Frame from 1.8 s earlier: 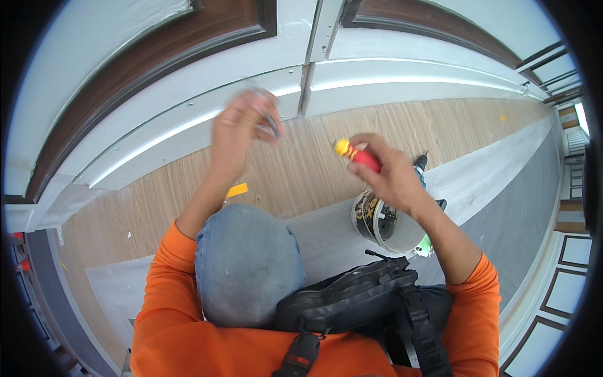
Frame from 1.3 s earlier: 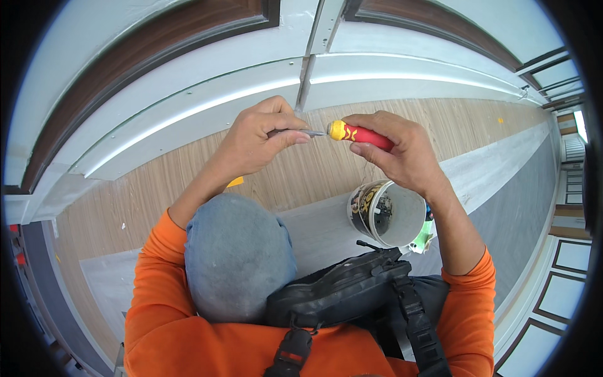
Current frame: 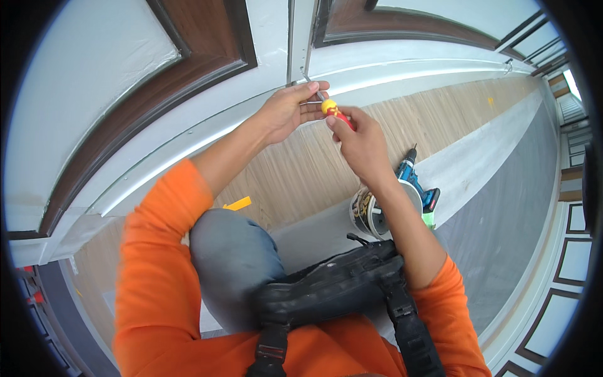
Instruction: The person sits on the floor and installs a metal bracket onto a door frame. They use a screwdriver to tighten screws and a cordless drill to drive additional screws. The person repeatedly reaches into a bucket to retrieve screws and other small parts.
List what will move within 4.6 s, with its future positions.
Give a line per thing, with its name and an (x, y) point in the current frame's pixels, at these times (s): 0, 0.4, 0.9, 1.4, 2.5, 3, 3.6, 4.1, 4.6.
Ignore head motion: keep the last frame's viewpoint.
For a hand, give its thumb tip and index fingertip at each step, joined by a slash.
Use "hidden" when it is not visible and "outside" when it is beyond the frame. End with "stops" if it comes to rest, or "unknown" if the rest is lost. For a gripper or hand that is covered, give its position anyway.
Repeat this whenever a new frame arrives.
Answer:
red and yellow screwdriver: (332, 110) (323, 111) (327, 105) (324, 99) (315, 102) (321, 105) (321, 104) (318, 94) (340, 103)
metal screwdriver shaft: (314, 87) (310, 90) (314, 84) (312, 83) (308, 84) (311, 83) (311, 82) (308, 79) (327, 89)
left hand: (315, 85)/(327, 93) (310, 85)/(323, 94) (312, 78)/(328, 86) (309, 76)/(327, 83) (304, 68)/(314, 76) (294, 93)/(290, 87) (313, 84)/(323, 90) (311, 78)/(323, 85) (300, 88)/(293, 85)
right hand: (331, 122)/(338, 113) (325, 126)/(331, 106) (327, 122)/(335, 99) (334, 118)/(331, 94) (318, 114)/(325, 96) (325, 105)/(322, 101) (319, 123)/(329, 104) (320, 120)/(329, 100) (344, 101)/(337, 106)

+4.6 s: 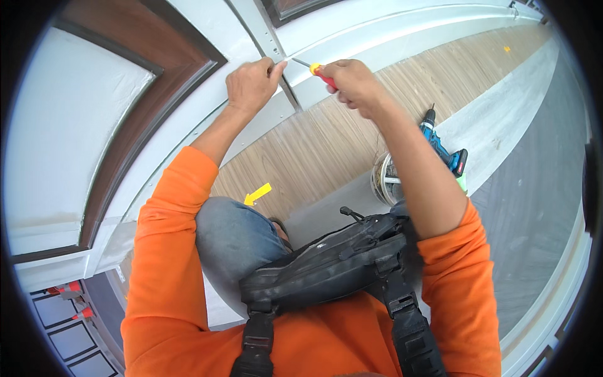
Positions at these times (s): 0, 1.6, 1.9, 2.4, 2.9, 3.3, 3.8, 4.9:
red and yellow screwdriver: (319, 73) (348, 75) (340, 72) (336, 71) (377, 60) (458, 229) (420, 236) (421, 236)
metal screwdriver shaft: (301, 62) (329, 68) (322, 65) (319, 63) (418, 151) (464, 214) (418, 223) (419, 223)
left hand: (280, 69)/(274, 68) (225, 10)/outside unknown
right hand: (321, 69)/(319, 76) (350, 79)/(354, 74) (344, 76)/(348, 70) (336, 74)/(341, 67) (390, 76)/(391, 65) (448, 228)/(447, 230) (415, 245)/(424, 236) (417, 241)/(426, 234)

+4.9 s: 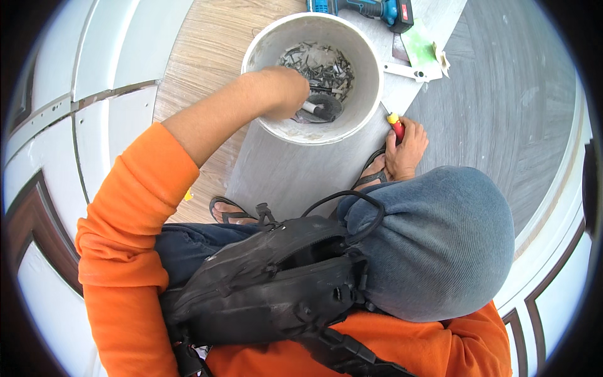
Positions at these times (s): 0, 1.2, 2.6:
left hand: (279, 102)/(288, 104) (309, 55)/(315, 57) (266, 57)/(273, 44)

